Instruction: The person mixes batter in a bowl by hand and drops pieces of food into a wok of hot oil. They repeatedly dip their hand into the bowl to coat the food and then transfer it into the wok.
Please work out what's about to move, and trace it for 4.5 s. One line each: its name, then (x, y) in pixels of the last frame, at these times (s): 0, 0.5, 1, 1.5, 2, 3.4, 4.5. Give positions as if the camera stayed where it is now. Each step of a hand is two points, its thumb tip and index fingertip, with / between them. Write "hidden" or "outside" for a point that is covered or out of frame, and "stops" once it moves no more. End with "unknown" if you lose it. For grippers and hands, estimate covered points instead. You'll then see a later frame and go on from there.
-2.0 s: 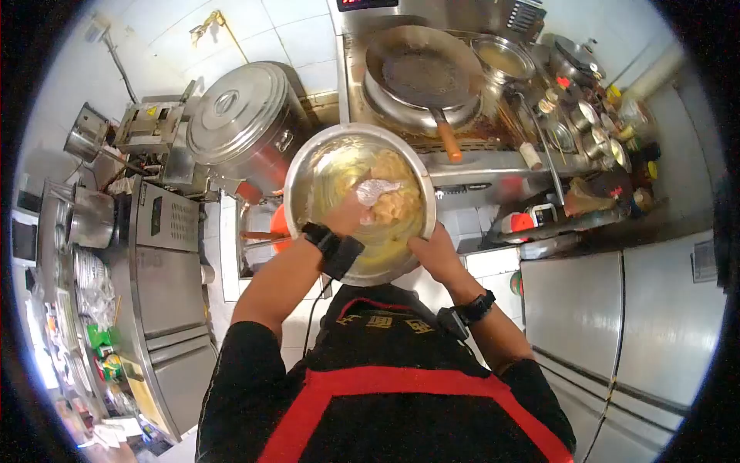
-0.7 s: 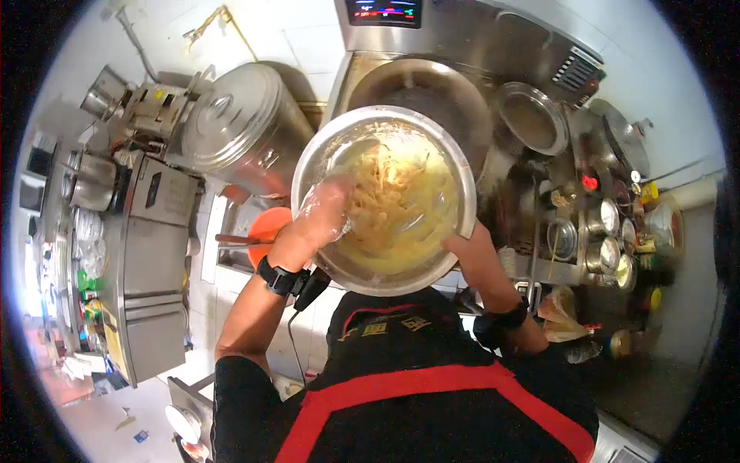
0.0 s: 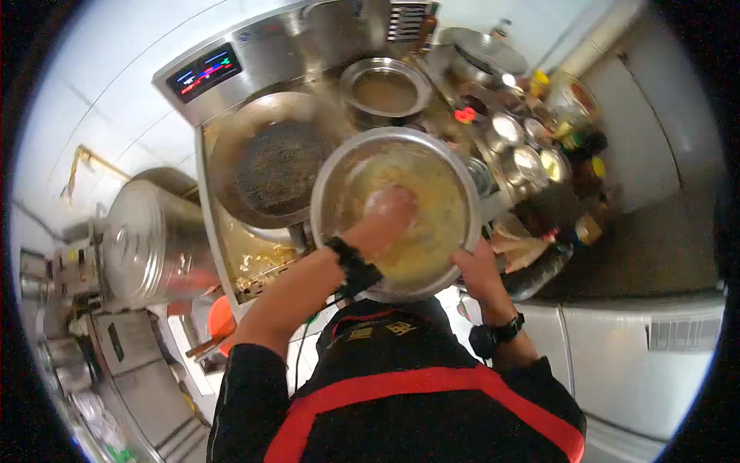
steel mixing bowl of batter: (395, 214) (404, 186) (406, 180) (412, 179) (397, 191) (413, 184) (402, 191)
left hand: (406, 213)/(407, 209) (404, 174)/(403, 169) (285, 175)/(285, 170) (253, 173)/(253, 171) (409, 187)/(406, 183) (249, 176)/(246, 176) (412, 197)/(412, 194)
right hand: (454, 254)/(449, 234) (462, 214)/(457, 205) (461, 206)/(456, 194) (467, 207)/(461, 198) (453, 221)/(450, 211) (467, 211)/(465, 203) (455, 215)/(453, 208)

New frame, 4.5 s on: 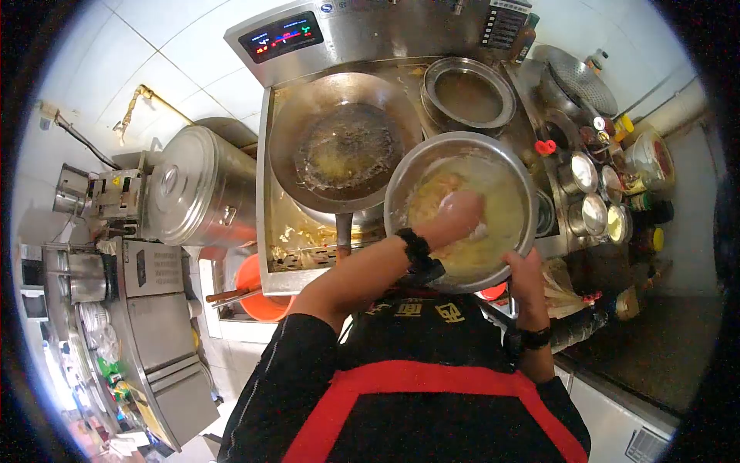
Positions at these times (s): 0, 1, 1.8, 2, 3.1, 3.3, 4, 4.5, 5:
steel mixing bowl of batter: (460, 213) (479, 213) (457, 212) (465, 210) (471, 215) (465, 219) (476, 215) (478, 215) (467, 210)
left hand: (469, 221)/(470, 217) (370, 187)/(369, 180) (473, 223)/(472, 219) (467, 205)/(461, 197) (458, 220)/(454, 220) (469, 235)/(466, 231) (446, 195)/(439, 187) (336, 183)/(335, 181) (430, 211)/(428, 204)
right hand: (506, 255)/(507, 246) (523, 259)/(522, 246) (503, 252)/(505, 241) (510, 257)/(513, 248) (513, 260)/(512, 244) (506, 262)/(506, 253) (517, 260)/(519, 251) (518, 262)/(519, 251) (510, 255)/(505, 240)

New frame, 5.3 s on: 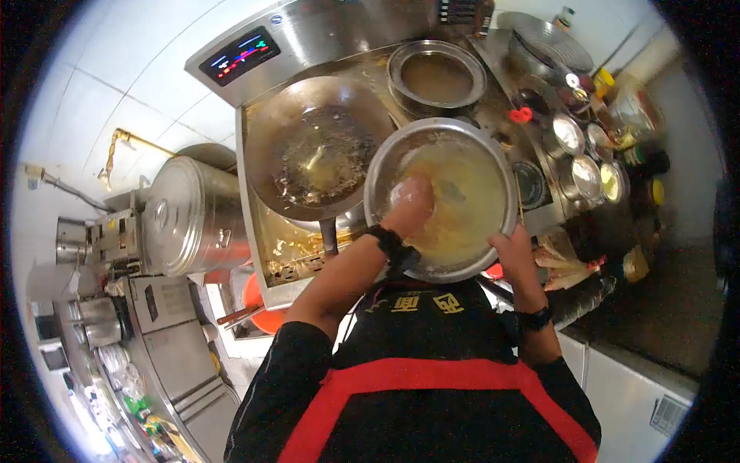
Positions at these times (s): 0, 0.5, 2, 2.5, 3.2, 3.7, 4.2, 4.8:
battered food strip: hidden hidden hidden hidden hidden (413, 210) (365, 170) (283, 171)
left hand: (432, 198)/(430, 188) (415, 187)/(416, 181) (418, 217)/(417, 206) (402, 225)/(404, 223) (405, 223)/(406, 220) (410, 219)/(413, 216) (363, 165)/(364, 158) (280, 164)/(287, 159)

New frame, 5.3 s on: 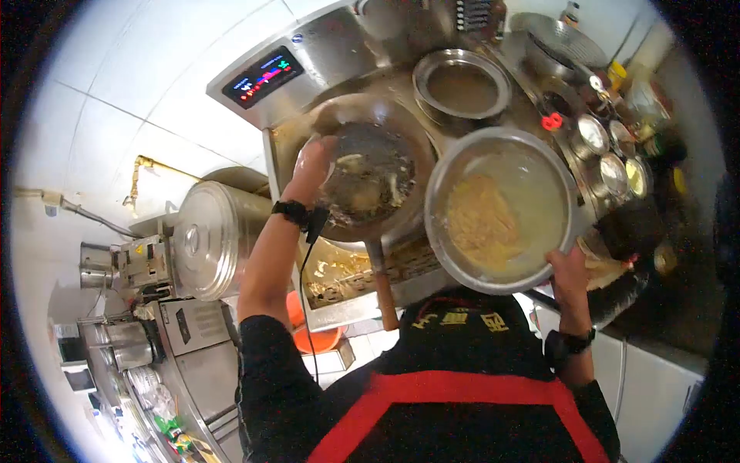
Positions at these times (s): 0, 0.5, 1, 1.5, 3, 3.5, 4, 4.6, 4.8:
steel mixing bowl of batter: (501, 210) (482, 215) (486, 216) (487, 214) (509, 211) (513, 211) (507, 216) (497, 221) (496, 224)
left hand: (329, 152)/(335, 144) (452, 244)/(457, 239) (461, 243)/(468, 236) (462, 222)/(462, 210) (362, 136)/(370, 130) (340, 125)/(348, 118) (308, 139)/(317, 124) (442, 212)/(443, 202) (449, 210)/(451, 196)
right hand: (550, 255)/(550, 240) (537, 250)/(535, 235) (542, 247)/(540, 230) (541, 244)/(538, 230) (557, 252)/(556, 236) (560, 255)/(558, 238) (557, 260)/(554, 241) (551, 259)/(551, 243) (549, 260)/(547, 242)

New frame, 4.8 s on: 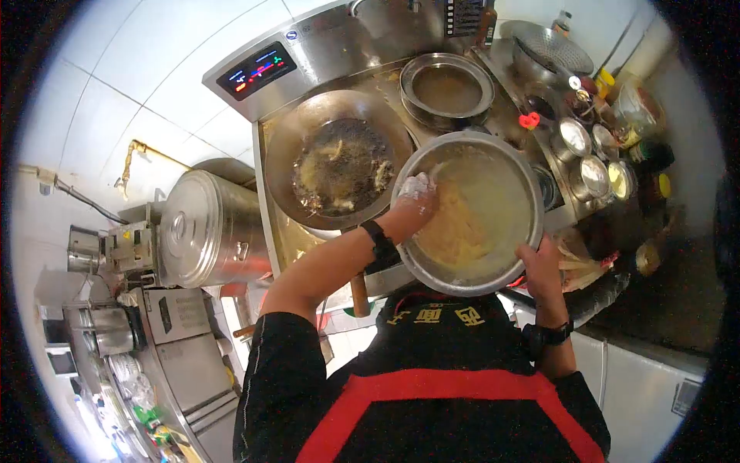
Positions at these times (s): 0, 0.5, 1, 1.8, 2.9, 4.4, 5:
battered food strip: hidden (422, 189) (367, 197) hidden hidden hidden hidden
battered food strip: hidden hidden hidden hidden (355, 175) (319, 170) hidden
left hand: (424, 201)/(426, 188) (414, 187)/(411, 181) (356, 187)/(357, 185) (444, 231)/(442, 227) (343, 173)/(342, 168) (309, 199)/(310, 193) (435, 227)/(432, 223)

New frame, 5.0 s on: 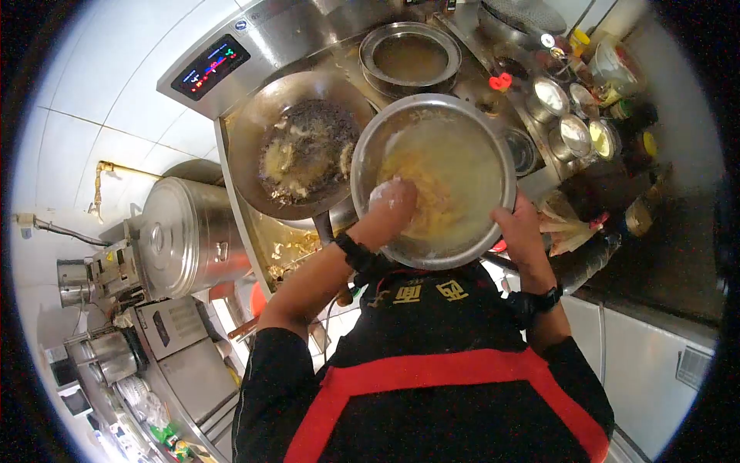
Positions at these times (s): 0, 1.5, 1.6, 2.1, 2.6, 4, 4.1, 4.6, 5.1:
steel mixing bowl of batter: (432, 182) (447, 176) (447, 176) (441, 180) (451, 175) (468, 175) (469, 176) (463, 173) (447, 178)
left hand: (409, 203)/(405, 199) (312, 175)/(314, 161) (315, 172)/(318, 158) (413, 208)/(413, 206) (430, 202)/(427, 195) (313, 111)/(320, 109) (306, 114)/(313, 109) (345, 133)/(347, 124) (415, 214)/(413, 214)
right hand: (496, 210)/(495, 198) (507, 208)/(504, 195) (507, 209)/(504, 195) (503, 210)/(501, 190) (510, 213)/(507, 196) (520, 212)/(521, 195) (521, 211)/(521, 194) (519, 210)/(520, 194) (505, 210)/(504, 194)

